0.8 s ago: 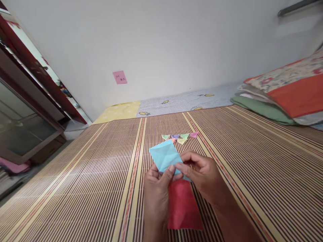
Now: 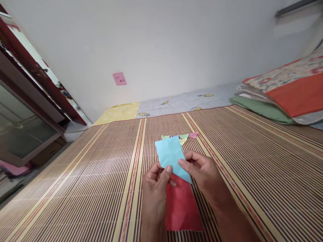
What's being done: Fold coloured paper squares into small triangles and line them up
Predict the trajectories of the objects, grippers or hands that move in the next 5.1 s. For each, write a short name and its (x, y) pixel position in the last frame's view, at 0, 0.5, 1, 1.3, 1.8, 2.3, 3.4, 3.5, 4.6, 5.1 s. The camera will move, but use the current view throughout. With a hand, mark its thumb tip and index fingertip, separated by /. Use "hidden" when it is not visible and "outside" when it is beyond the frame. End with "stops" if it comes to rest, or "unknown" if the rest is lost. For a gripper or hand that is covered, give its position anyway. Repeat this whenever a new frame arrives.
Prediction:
light blue folding paper: (172, 157) (177, 160) (171, 166) (171, 166) (163, 165) (167, 164) (169, 162) (170, 162) (171, 165) (171, 165)
left hand: (172, 164)/(172, 165) (166, 163)/(182, 180) (165, 162)/(165, 169) (170, 165)/(169, 165) (162, 163)/(161, 162) (170, 167)/(169, 167) (175, 169)/(177, 171) (176, 170)/(176, 171) (175, 169)/(177, 171) (174, 167)/(178, 169)
right hand: (178, 160)/(182, 166) (187, 164)/(190, 168) (189, 156)/(182, 157) (180, 162)/(185, 170) (191, 167)/(177, 159) (180, 163)/(180, 170) (177, 166)/(183, 174) (177, 166)/(183, 174) (180, 163)/(183, 169) (179, 163)/(182, 171)

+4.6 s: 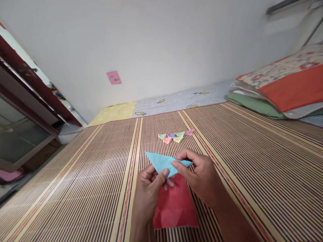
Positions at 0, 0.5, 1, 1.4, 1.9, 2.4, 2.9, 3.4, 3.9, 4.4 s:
light blue folding paper: (166, 164) (166, 164) (165, 163) (159, 162) (159, 161) (159, 161) (162, 164) (174, 157) (176, 155) (173, 157)
left hand: (169, 168)/(172, 169) (169, 165)/(173, 167) (169, 166)/(172, 167) (162, 163)/(164, 166) (162, 164)/(164, 165) (161, 162)/(164, 166) (165, 164)/(167, 172) (171, 166)/(172, 171) (166, 163)/(171, 170) (167, 164)/(171, 171)
right hand: (175, 161)/(177, 168) (174, 162)/(177, 169) (173, 162)/(175, 168) (170, 159)/(174, 158) (171, 159)/(178, 163) (174, 160)/(182, 171) (178, 158)/(181, 167) (177, 154)/(180, 164) (180, 152)/(183, 161) (178, 155)/(181, 165)

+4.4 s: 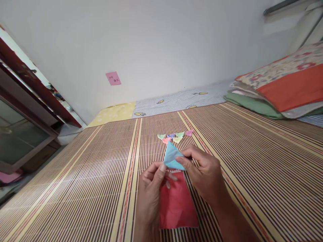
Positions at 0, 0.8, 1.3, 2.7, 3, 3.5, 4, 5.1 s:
light blue folding paper: (173, 157) (158, 162) (161, 162) (157, 162) (162, 164) (167, 168) (175, 174) (166, 167)
left hand: (166, 164)/(170, 172) (161, 164)/(160, 165) (165, 165)/(163, 160) (159, 163)/(161, 165) (165, 165)/(168, 168) (169, 169)/(172, 168) (175, 174)/(180, 172) (159, 168)/(163, 169)
right hand: (177, 155)/(180, 165) (291, 146)/(291, 113) (164, 163)/(174, 172) (226, 138)/(227, 123) (183, 163)/(171, 158) (176, 170)/(164, 169) (175, 177)/(165, 173) (177, 175)/(171, 184)

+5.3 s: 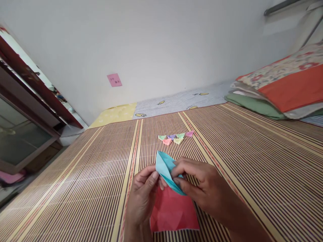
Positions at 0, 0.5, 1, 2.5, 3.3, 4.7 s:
light blue folding paper: (168, 171) (175, 179) (171, 176) (163, 173) (161, 168) (165, 175)
left hand: (160, 172)/(163, 170) (164, 172)/(168, 171) (160, 166)/(165, 182) (155, 162)/(158, 158) (160, 165)/(160, 163) (158, 165)/(158, 166)
right hand: (177, 178)/(175, 185) (175, 174)/(175, 185) (176, 167)/(171, 175) (196, 146)/(196, 130) (164, 166)/(173, 178) (165, 166)/(171, 178)

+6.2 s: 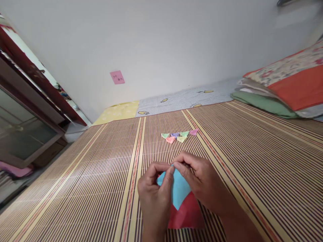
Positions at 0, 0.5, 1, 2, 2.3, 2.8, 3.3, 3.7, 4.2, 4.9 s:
light blue folding paper: (177, 186) (175, 179) (172, 177) (171, 173) (172, 175) (156, 167) stops
left hand: (172, 168)/(173, 171) (173, 167)/(170, 175) (157, 163)/(161, 177) (177, 169)/(174, 166) (174, 168)/(174, 165) (161, 162)/(156, 161) (155, 161)/(155, 156) (155, 162)/(157, 155) (157, 162)/(159, 157) (161, 160)/(160, 161)
right hand: (176, 162)/(175, 173) (178, 156)/(178, 169) (177, 155)/(177, 168) (178, 155)/(178, 166) (175, 155)/(175, 164) (175, 155)/(169, 168) (168, 167)/(163, 159) (167, 168)/(162, 161) (167, 167)/(162, 161) (170, 164)/(166, 163)

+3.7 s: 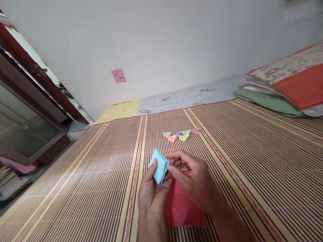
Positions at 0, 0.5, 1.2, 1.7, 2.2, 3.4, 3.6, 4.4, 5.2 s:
light blue folding paper: (159, 166) (159, 166) (159, 166) (156, 166) (161, 166) (173, 172) stops
left hand: (157, 161)/(159, 154) (159, 161)/(161, 156) (163, 159)/(162, 159) (162, 159)/(158, 159) (164, 161)/(163, 163) (178, 169)/(179, 171) (179, 170)/(179, 178) (176, 165)/(175, 178) (175, 166)/(172, 175)
right hand: (170, 166)/(165, 159) (169, 166)/(164, 160) (172, 162)/(169, 161) (173, 159)/(168, 160) (170, 162)/(178, 177) (169, 171)/(171, 165) (176, 162)/(181, 170) stops

